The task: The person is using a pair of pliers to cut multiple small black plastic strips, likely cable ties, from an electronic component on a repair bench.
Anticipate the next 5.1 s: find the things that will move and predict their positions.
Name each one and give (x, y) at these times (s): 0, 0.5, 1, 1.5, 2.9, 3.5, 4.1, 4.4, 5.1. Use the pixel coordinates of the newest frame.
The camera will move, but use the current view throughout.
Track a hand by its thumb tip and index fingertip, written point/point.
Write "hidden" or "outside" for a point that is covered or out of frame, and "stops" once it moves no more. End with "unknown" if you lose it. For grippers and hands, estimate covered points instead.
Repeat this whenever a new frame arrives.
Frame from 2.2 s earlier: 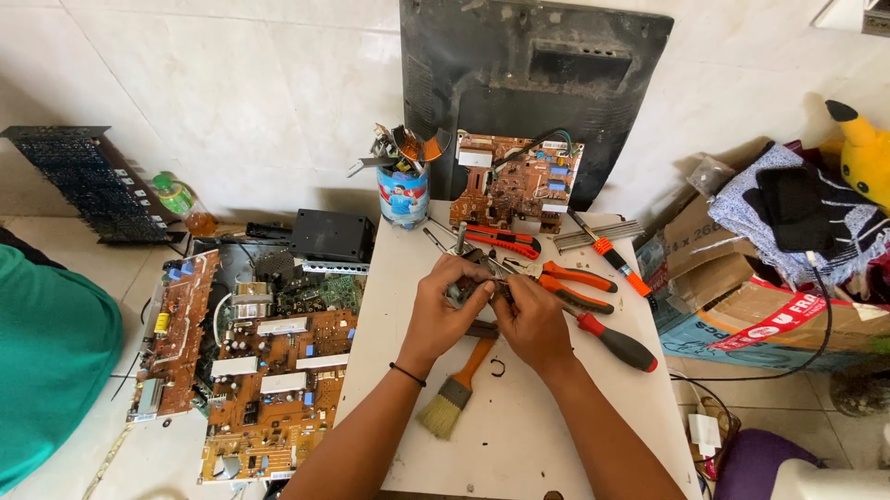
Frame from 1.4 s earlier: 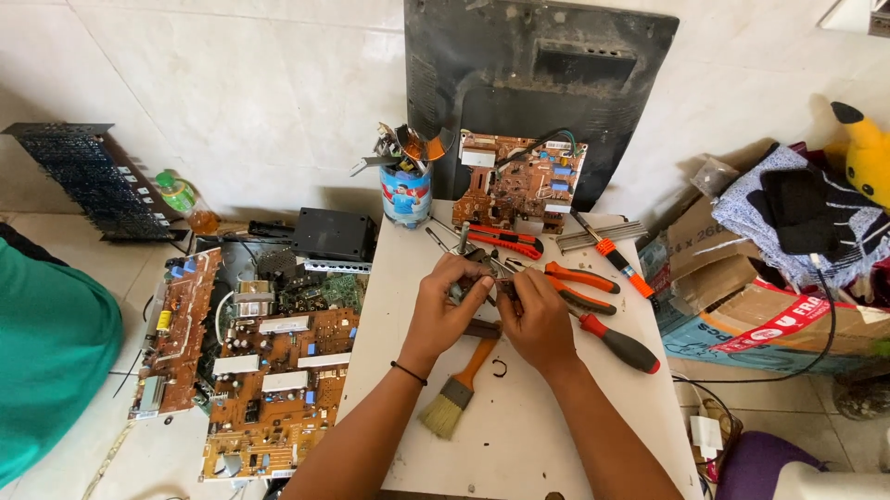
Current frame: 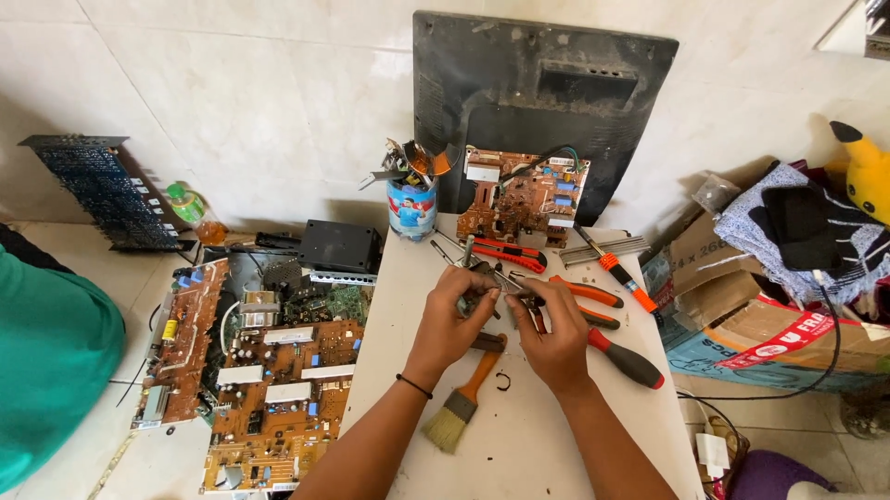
right hand: (511, 293)/(518, 283) (513, 293)/(513, 291) (511, 292)/(510, 290) (515, 296)/(510, 296) (514, 295)/(514, 294) (517, 294)/(512, 297) (519, 290)/(516, 299) (525, 286)/(519, 309) (516, 290)/(518, 292)

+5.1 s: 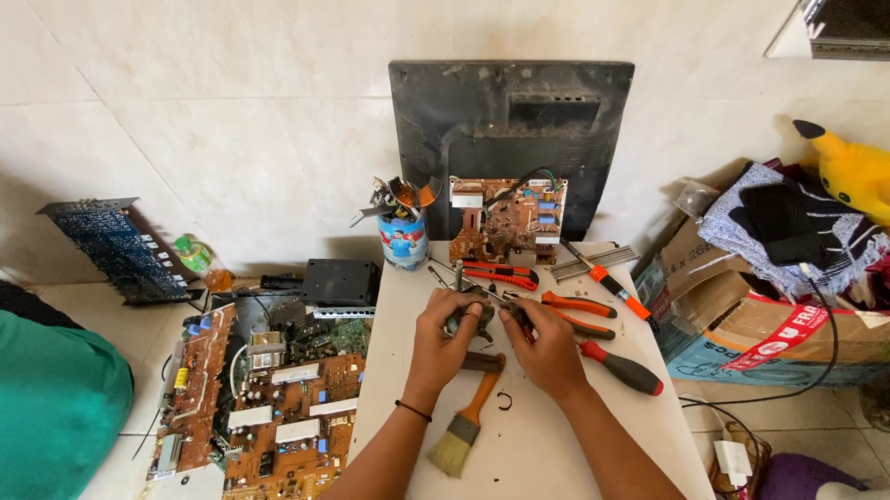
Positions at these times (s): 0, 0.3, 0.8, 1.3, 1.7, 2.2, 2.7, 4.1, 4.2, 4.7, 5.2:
small red-handled cutting pliers: (521, 319) (529, 320) (529, 328) (509, 339) (512, 329) (517, 330) (519, 333) (522, 376) stops
small grey metal electronic component: (469, 314) (470, 312) (464, 322) (452, 334) (445, 335) (450, 337) (457, 328) (456, 319) (460, 318) stops
left hand: (477, 305)/(487, 303) (492, 317)/(490, 302) (475, 311)/(475, 303) (449, 316)/(454, 318) (439, 317)/(439, 320) (451, 317)/(447, 317) (448, 309)/(452, 315) (465, 305)/(463, 313) (468, 308)/(466, 314) (475, 312)/(471, 314) (467, 308)/(466, 325)
right hand: (504, 309)/(506, 310) (505, 309)/(509, 296) (514, 318)/(522, 313) (511, 338)/(518, 328) (520, 326)/(531, 325) (515, 328)/(531, 325) (515, 332)/(526, 327) (487, 338)/(499, 308) (478, 331)/(486, 305) (474, 327)/(474, 319) (479, 338)/(479, 331)

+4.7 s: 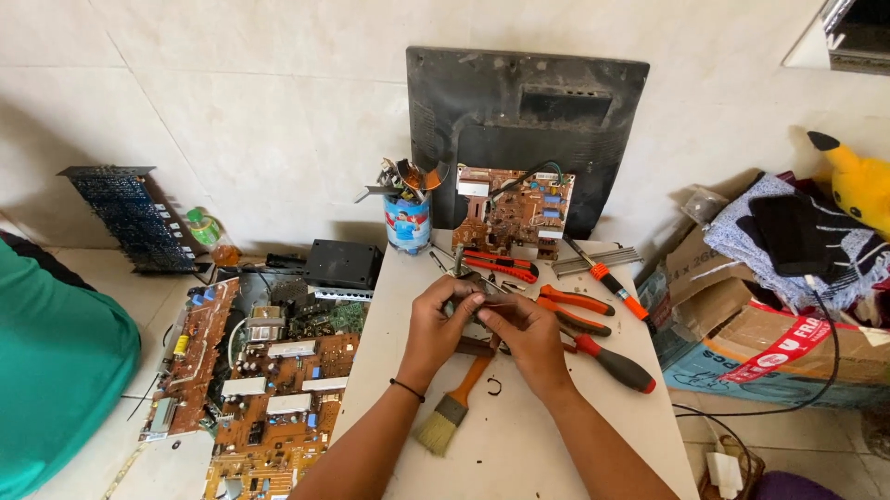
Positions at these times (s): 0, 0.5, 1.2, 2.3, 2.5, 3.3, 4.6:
small grey metal electronic component: (473, 301) (473, 302) (475, 314) stops
left hand: (483, 294)/(479, 297) (476, 291)/(473, 308) (481, 322)/(476, 323) (483, 328)/(474, 329) (488, 326)/(481, 330) (483, 327)/(475, 326) (482, 315)/(472, 335)
right hand: (481, 312)/(481, 304) (485, 323)/(485, 316) (489, 328)/(483, 321) (493, 324)/(492, 321) stops

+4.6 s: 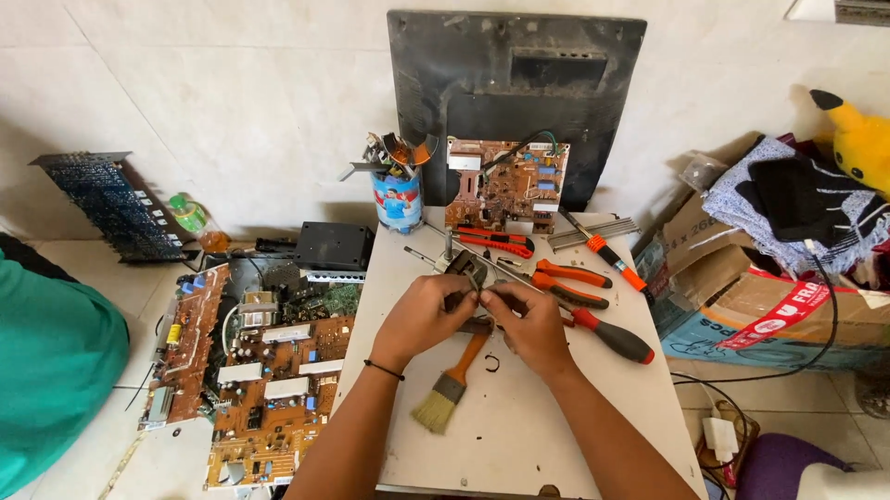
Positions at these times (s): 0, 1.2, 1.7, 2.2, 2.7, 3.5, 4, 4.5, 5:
small grey metal electronic component: (473, 289) (474, 286) (474, 281) (476, 283) (475, 286) (473, 285) (472, 285) (469, 274) (468, 267)
left hand: (472, 292)/(463, 312) (474, 282)/(475, 295) (480, 291)/(475, 291) (480, 294)/(475, 297) (470, 287)/(466, 308) (464, 280)/(462, 300) (471, 279)/(470, 283) (463, 264)/(466, 286) (467, 266)/(465, 290)
right hand: (487, 296)/(485, 300) (487, 299)/(491, 274) (498, 282)/(497, 278) (493, 286)/(492, 285) (497, 280)/(492, 286) (500, 278)/(496, 280) (485, 297)/(491, 270) (494, 276)/(521, 249) (478, 256)/(478, 255)

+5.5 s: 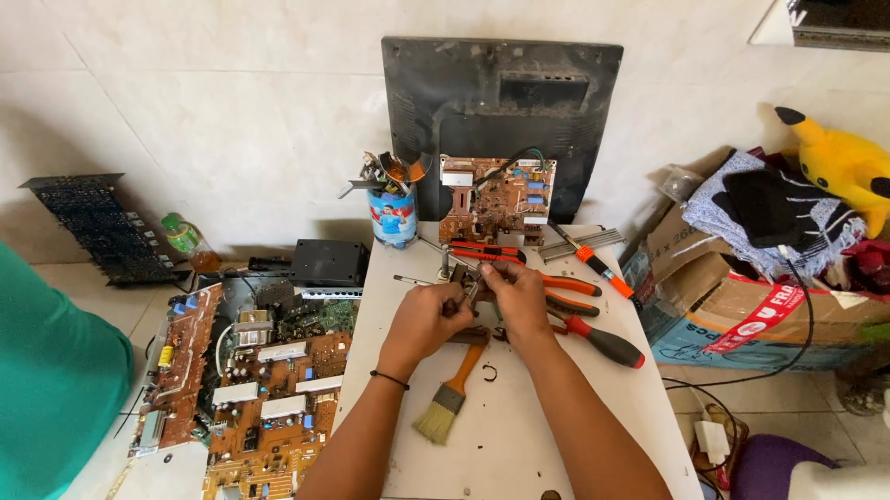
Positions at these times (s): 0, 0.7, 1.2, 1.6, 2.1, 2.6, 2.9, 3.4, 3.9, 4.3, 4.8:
left hand: (467, 304)/(453, 318) (465, 302)/(453, 313) (465, 296)/(459, 316) (468, 305)/(451, 330) (465, 302)/(451, 325) (460, 284)/(450, 289) (459, 299)/(454, 307) (476, 310)/(456, 321) (461, 284)/(459, 293) (456, 282)/(453, 277) (467, 283)/(466, 272)
right hand: (483, 266)/(480, 270) (483, 271)/(480, 278) (477, 277)/(479, 283) (484, 273)/(481, 279) (479, 268)/(479, 279) (486, 279)/(482, 273) (485, 279)/(484, 269) (556, 248)/(532, 246) (492, 292)/(494, 275) (478, 290)/(474, 282) (478, 301)/(492, 298)

